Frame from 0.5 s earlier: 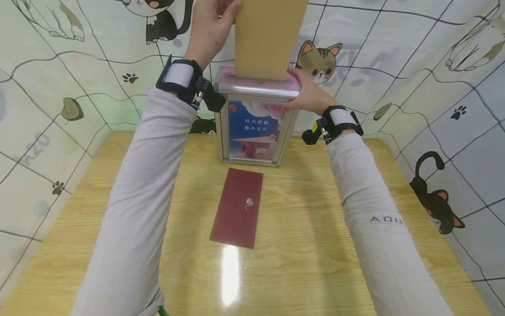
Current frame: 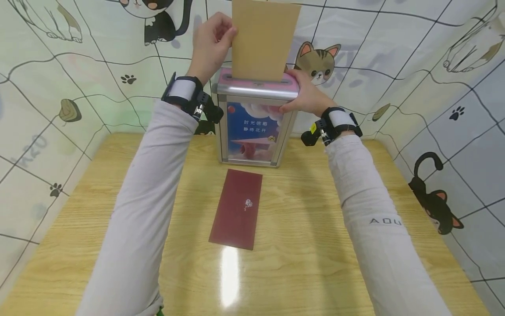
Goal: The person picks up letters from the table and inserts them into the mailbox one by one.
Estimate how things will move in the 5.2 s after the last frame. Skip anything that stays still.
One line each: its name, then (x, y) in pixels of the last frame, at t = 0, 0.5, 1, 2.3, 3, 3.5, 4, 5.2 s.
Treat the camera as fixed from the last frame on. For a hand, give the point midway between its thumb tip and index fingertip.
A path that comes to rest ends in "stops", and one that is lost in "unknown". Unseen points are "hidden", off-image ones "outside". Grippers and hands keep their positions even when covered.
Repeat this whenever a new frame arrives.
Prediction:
tan paper envelope: (263, 45) (262, 62) hidden hidden hidden hidden hidden hidden
left hand: (240, 29) (243, 50) (244, 67) (219, 89) (208, 117) (204, 146) (208, 169) unknown
right hand: (287, 90) (288, 89) (291, 79) (294, 97) (283, 150) (256, 196) (243, 217) (240, 235)

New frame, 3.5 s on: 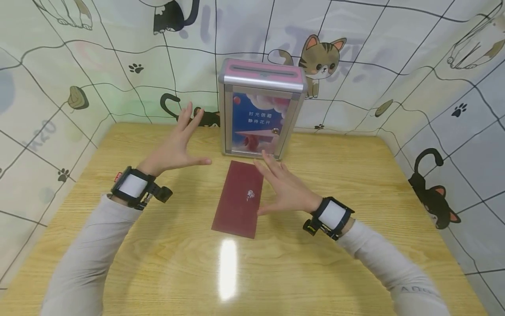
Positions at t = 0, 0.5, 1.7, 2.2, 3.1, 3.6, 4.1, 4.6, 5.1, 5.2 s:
dark red envelope: (239, 197) (239, 197) (239, 197) (239, 200) (239, 194) (238, 183) (242, 160) (243, 156) (248, 153) (249, 152)
left hand: (210, 136) (214, 159) unknown
right hand: (260, 187) (246, 207) (243, 224) (243, 225) (251, 224) (254, 199) (266, 159) (273, 146) (282, 137) (284, 135)

